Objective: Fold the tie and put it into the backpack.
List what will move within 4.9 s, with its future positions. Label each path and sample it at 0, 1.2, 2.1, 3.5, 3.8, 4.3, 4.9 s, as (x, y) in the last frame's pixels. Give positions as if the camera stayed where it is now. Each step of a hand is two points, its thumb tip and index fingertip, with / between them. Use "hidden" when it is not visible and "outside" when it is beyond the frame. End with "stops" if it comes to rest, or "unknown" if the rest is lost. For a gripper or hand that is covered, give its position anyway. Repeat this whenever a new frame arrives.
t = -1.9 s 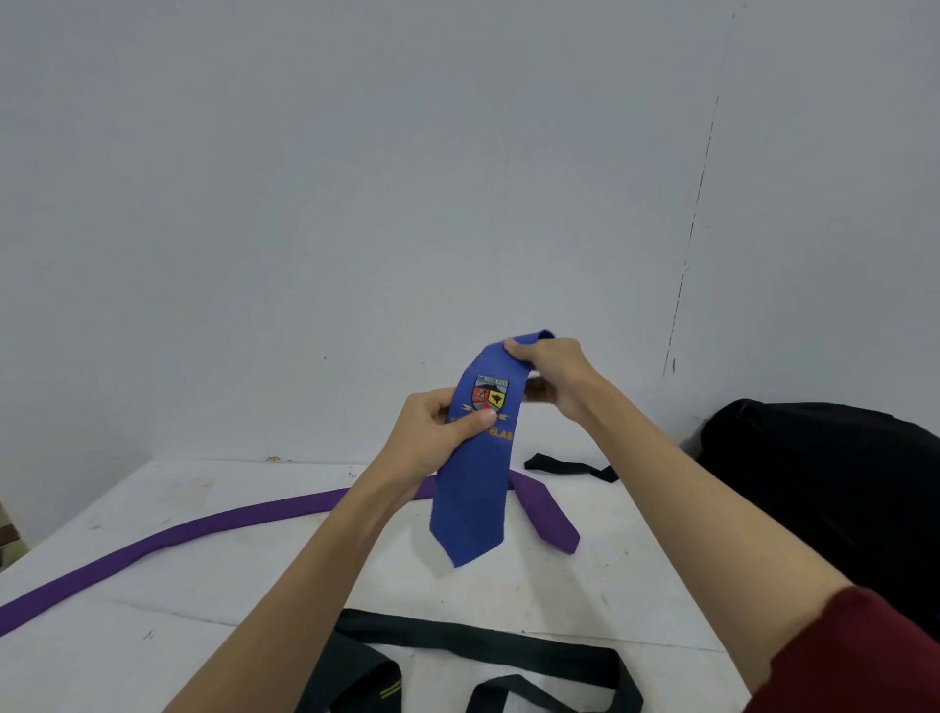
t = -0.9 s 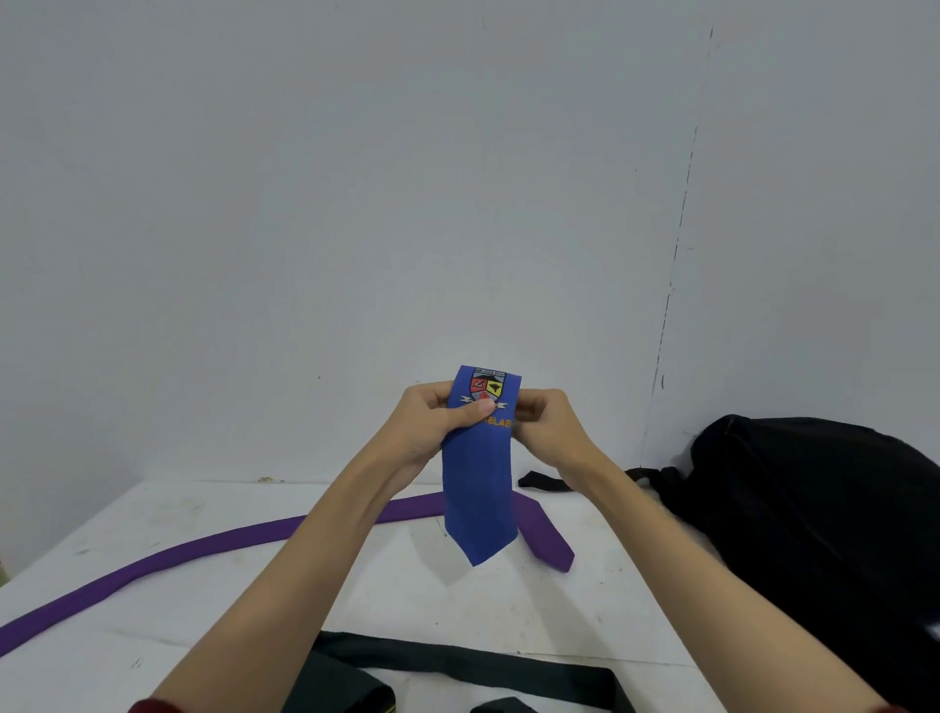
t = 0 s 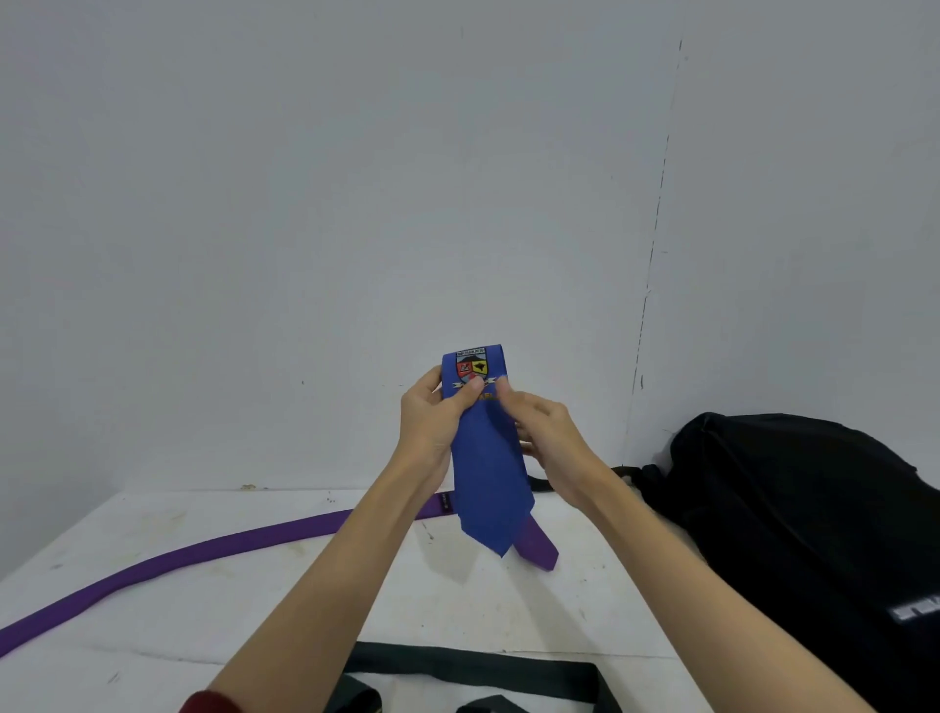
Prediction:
blue tie with crest: (486, 445) (618, 494) (762, 486) hidden hidden hidden hidden
purple tie: (220, 547) (220, 547) (220, 547) (220, 547) (220, 547) (220, 547) (285, 483)
black backpack: (808, 544) (808, 544) outside (933, 622) (929, 615) (755, 499) (755, 499)
left hand: (482, 376)/(478, 364) (598, 439)/(616, 440) (731, 453)/(716, 443) (793, 536)/(787, 519) (666, 531)/(671, 524) (355, 542)/(355, 527) (272, 528)/(267, 525)
right hand: (493, 379)/(475, 399) (643, 488)/(642, 520) (864, 499)/(864, 490) (823, 526)/(810, 524) (774, 510)/(769, 516) (473, 519)/(463, 515) (371, 508)/(361, 496)

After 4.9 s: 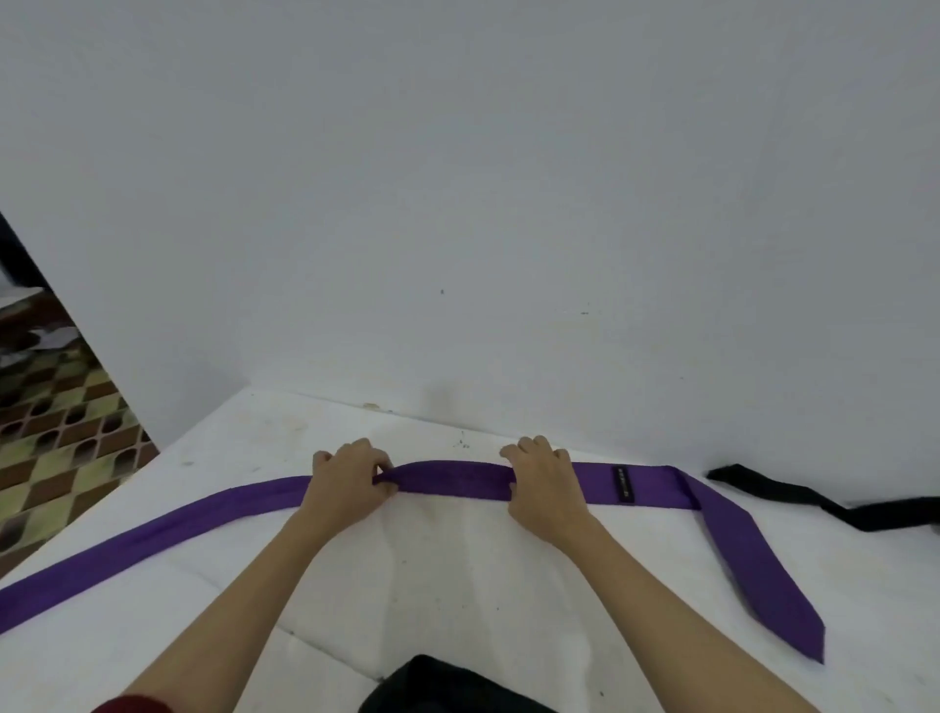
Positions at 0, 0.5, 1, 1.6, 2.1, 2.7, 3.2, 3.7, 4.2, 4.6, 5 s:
purple tie: (426, 478) (565, 358) outside outside outside outside outside outside outside outside outside
left hand: (397, 473)/(391, 465) (435, 374)/(445, 370) outside unknown
right hand: (519, 473)/(504, 451) (762, 332)/(723, 299) outside unknown

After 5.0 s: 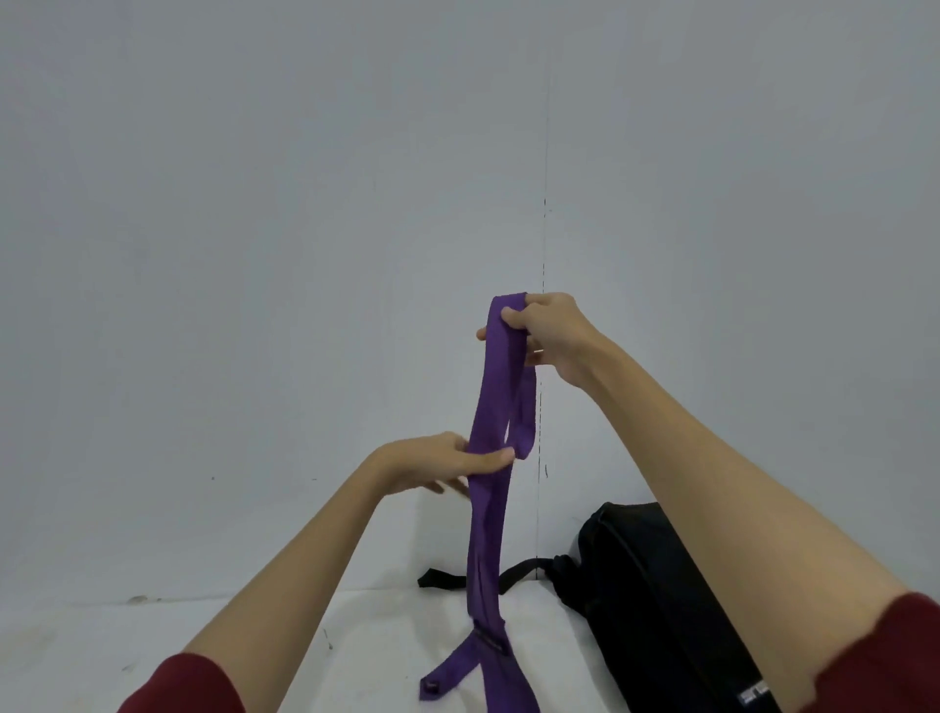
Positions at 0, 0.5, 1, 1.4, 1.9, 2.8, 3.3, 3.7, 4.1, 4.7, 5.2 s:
purple tie: (489, 470) (506, 478) (500, 466) (492, 476) (488, 441) (475, 456) (466, 466) (469, 474) (487, 467) (468, 459) (453, 472)
left hand: (522, 455)/(505, 481) (501, 356)/(509, 348) (481, 318)/(480, 309) (515, 389)/(523, 397) (457, 305)/(480, 315) (446, 337)/(469, 338) (463, 350)/(480, 338) (446, 333)/(464, 331) (473, 309)/(489, 325) (464, 337)/(484, 327) (435, 315)/(451, 319)
right hand: (506, 318)/(494, 318) (499, 333)/(488, 322) (484, 357)/(494, 363) (515, 307)/(517, 322) (463, 364)/(451, 389) (476, 392)/(490, 427) (463, 371)/(463, 399) (459, 416)/(472, 445) (472, 342)/(463, 352) (472, 333)/(493, 369) (462, 391)/(477, 401)

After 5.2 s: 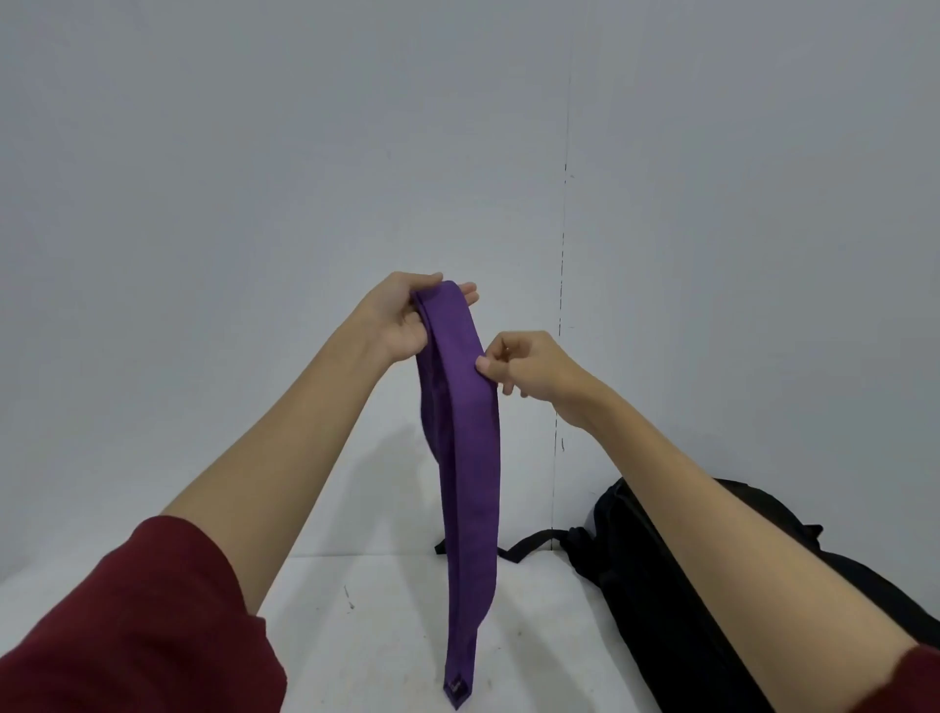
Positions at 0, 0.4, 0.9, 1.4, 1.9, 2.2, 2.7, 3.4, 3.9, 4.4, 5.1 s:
purple tie: (468, 441) (467, 439) (483, 429) (498, 452) (478, 451) (466, 455) (513, 469) (532, 404) (533, 397) (528, 403) (506, 468)
left hand: (450, 282)/(467, 287) (450, 292)/(469, 281) (488, 252)/(512, 285) (506, 325)/(530, 324) (468, 308)/(495, 306) (462, 317)/(489, 314) (464, 322)/(488, 381) (485, 442)/(499, 463) (492, 508)/(490, 531) (509, 503)/(506, 471) (477, 336)/(487, 341)
right hand: (478, 360)/(493, 370) (477, 430)/(494, 432) (477, 289)/(465, 284) (495, 276)/(486, 280) (474, 350)/(469, 378) (469, 358)/(464, 387) (488, 349)/(473, 362) (520, 263)/(501, 268) (529, 259)/(517, 263) (531, 263)/(516, 265) (497, 330)/(492, 336)

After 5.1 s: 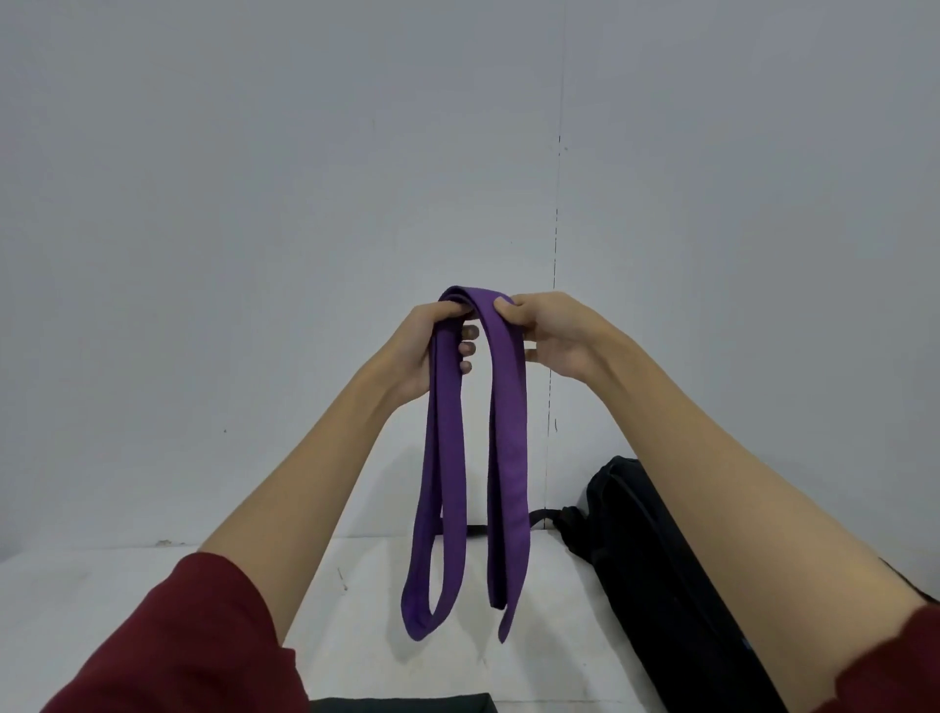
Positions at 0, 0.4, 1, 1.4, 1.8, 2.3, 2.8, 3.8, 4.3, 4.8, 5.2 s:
purple tie: (499, 448) (492, 451) (497, 452) (490, 461) (481, 454) (485, 462) (467, 460) (497, 413) (508, 405) (510, 411) (514, 423)
left hand: (468, 314)/(479, 319) (470, 305)/(477, 305) (469, 316)/(482, 312) (467, 322)/(483, 315) (469, 313)/(499, 311) (465, 309)/(497, 310) (460, 300)/(485, 299) (525, 493)/(530, 503) (524, 484)/(530, 503) (521, 414)/(525, 407) (519, 431)/(530, 444)
right hand: (489, 307)/(484, 314) (488, 312)/(497, 317) (492, 320)/(490, 328) (474, 321)/(482, 329) (496, 336)/(477, 335) (484, 333)/(484, 339) (444, 375)/(452, 375) (489, 309)/(494, 300) (505, 290)/(509, 282) (501, 320)/(506, 310) (514, 314)/(521, 305)

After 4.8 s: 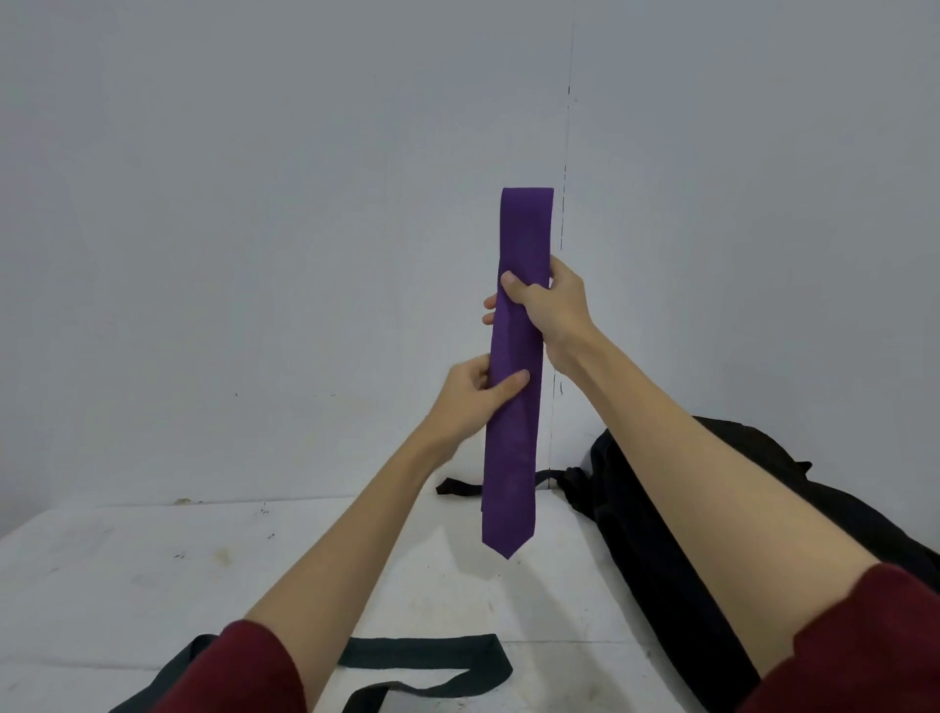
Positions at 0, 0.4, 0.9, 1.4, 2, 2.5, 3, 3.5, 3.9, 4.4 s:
purple tie: (515, 368) (520, 380) (475, 458) (485, 452) (502, 429) (505, 438) (500, 434) (508, 393) (509, 392) (491, 400)
left hand: (527, 370)/(530, 365) (525, 387)/(536, 401) (507, 397)/(513, 400) (512, 368)/(518, 374) (514, 370)/(518, 357) (511, 375)/(514, 361) (503, 364)/(513, 353) (503, 330)/(510, 322) (504, 329)/(510, 323) (485, 332)/(478, 327)
right hand: (508, 276)/(513, 267) (521, 271)/(528, 263) (536, 347)/(531, 392) (505, 381)/(499, 362) (515, 378)/(502, 353) (511, 381)/(496, 361) (502, 367)/(490, 369) (499, 374)/(516, 385) (498, 410)/(508, 397) (492, 420)/(490, 415)

